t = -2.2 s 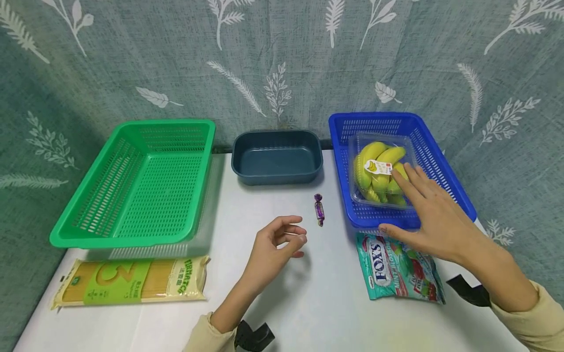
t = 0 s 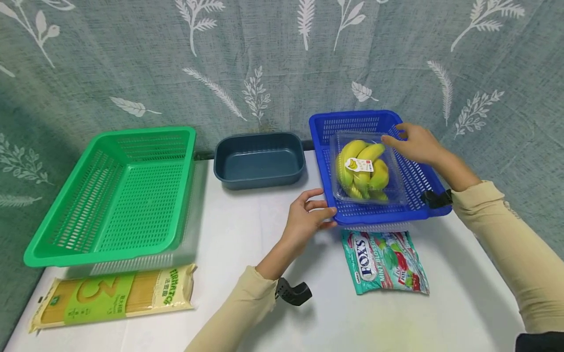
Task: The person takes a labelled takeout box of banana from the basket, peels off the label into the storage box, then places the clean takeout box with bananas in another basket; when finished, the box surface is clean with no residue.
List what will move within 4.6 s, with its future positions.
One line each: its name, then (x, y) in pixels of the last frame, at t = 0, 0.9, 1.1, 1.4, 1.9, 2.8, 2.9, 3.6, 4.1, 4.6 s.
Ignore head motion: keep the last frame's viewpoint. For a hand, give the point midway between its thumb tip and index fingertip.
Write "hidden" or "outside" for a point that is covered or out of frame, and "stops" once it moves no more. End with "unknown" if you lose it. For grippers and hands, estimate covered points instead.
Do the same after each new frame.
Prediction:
clear plastic box of bananas: (366, 168) (366, 168) (366, 168) (366, 168) (364, 166) (371, 150) (371, 148) (344, 130) (313, 136) (293, 140)
white banana sticker label: (359, 165) (360, 165) (359, 165) (359, 166) (358, 164) (366, 147) (366, 146) (340, 126) (305, 134) (285, 140)
right hand: (381, 132) (375, 140) (372, 147) (371, 151) (373, 147) (385, 129) (385, 127) (367, 107) (342, 114) (331, 120)

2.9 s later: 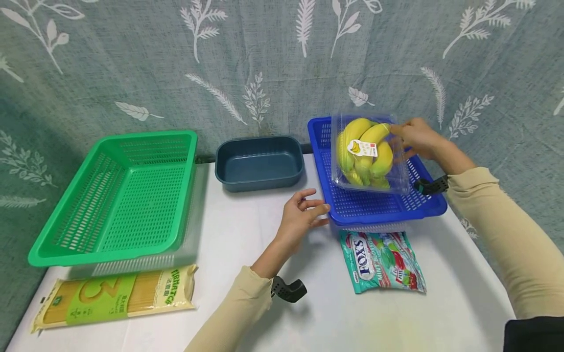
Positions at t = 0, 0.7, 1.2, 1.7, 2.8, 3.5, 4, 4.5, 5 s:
clear plastic box of bananas: (368, 151) (341, 132) (312, 137) (294, 141) (283, 172) (269, 193) (259, 212) (256, 232) (260, 245)
white banana sticker label: (362, 149) (337, 129) (305, 135) (285, 141) (265, 161) (252, 179) (242, 198) (239, 217) (243, 230)
left hand: (315, 198) (306, 185) (290, 174) (271, 174) (224, 175) (208, 190) (200, 208) (198, 228) (205, 241)
right hand: (381, 131) (363, 110) (339, 117) (329, 123) (316, 144) (306, 176) (296, 194) (290, 214) (292, 227)

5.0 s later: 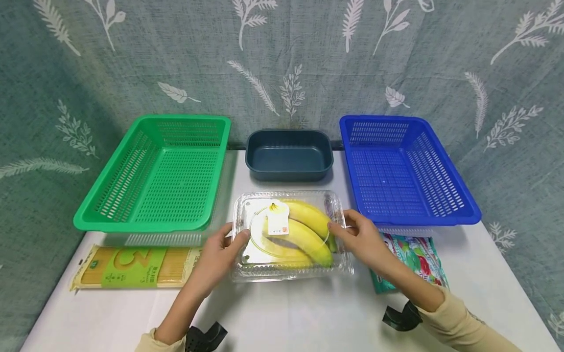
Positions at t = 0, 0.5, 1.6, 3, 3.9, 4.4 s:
left hand: (239, 226) (247, 234) stops
right hand: (324, 220) (323, 229) (325, 225) (296, 212) (266, 211) (265, 213)

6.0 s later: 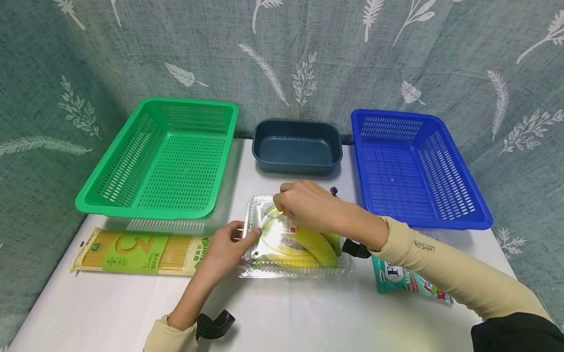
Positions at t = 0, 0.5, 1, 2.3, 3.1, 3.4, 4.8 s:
right hand: (279, 209) (281, 216) (279, 222) (274, 228) (274, 230) (272, 231) (276, 218)

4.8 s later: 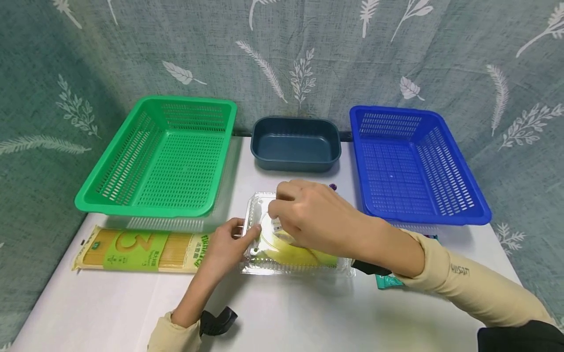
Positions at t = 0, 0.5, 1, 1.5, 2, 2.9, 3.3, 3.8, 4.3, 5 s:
white banana sticker label: hidden (292, 208) (308, 199) (325, 188) (326, 167) (317, 143) (318, 141) (315, 145) (313, 154) (307, 148)
left hand: (250, 226) (247, 221) (243, 209) (251, 168) (254, 135) stops
right hand: (274, 215) (284, 199) (303, 190) (317, 178) (319, 157) (309, 133) (311, 132) (306, 136) (303, 146) (298, 145)

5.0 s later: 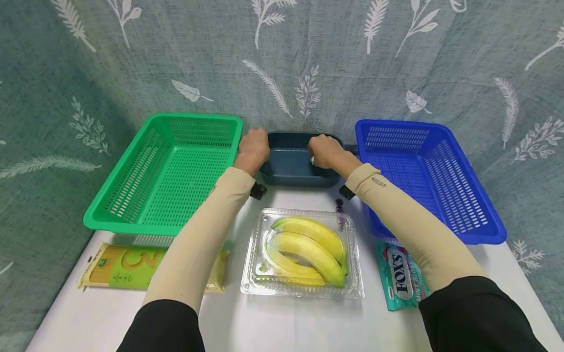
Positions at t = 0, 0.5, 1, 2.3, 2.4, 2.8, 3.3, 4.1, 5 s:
left hand: (259, 146) (259, 146) (257, 146) (254, 155) (253, 158) (248, 172) (257, 203) (255, 216) (255, 215)
right hand: (304, 157) (304, 154) (310, 151) (336, 165) (338, 168) (345, 183) (350, 210) (351, 243) (343, 248)

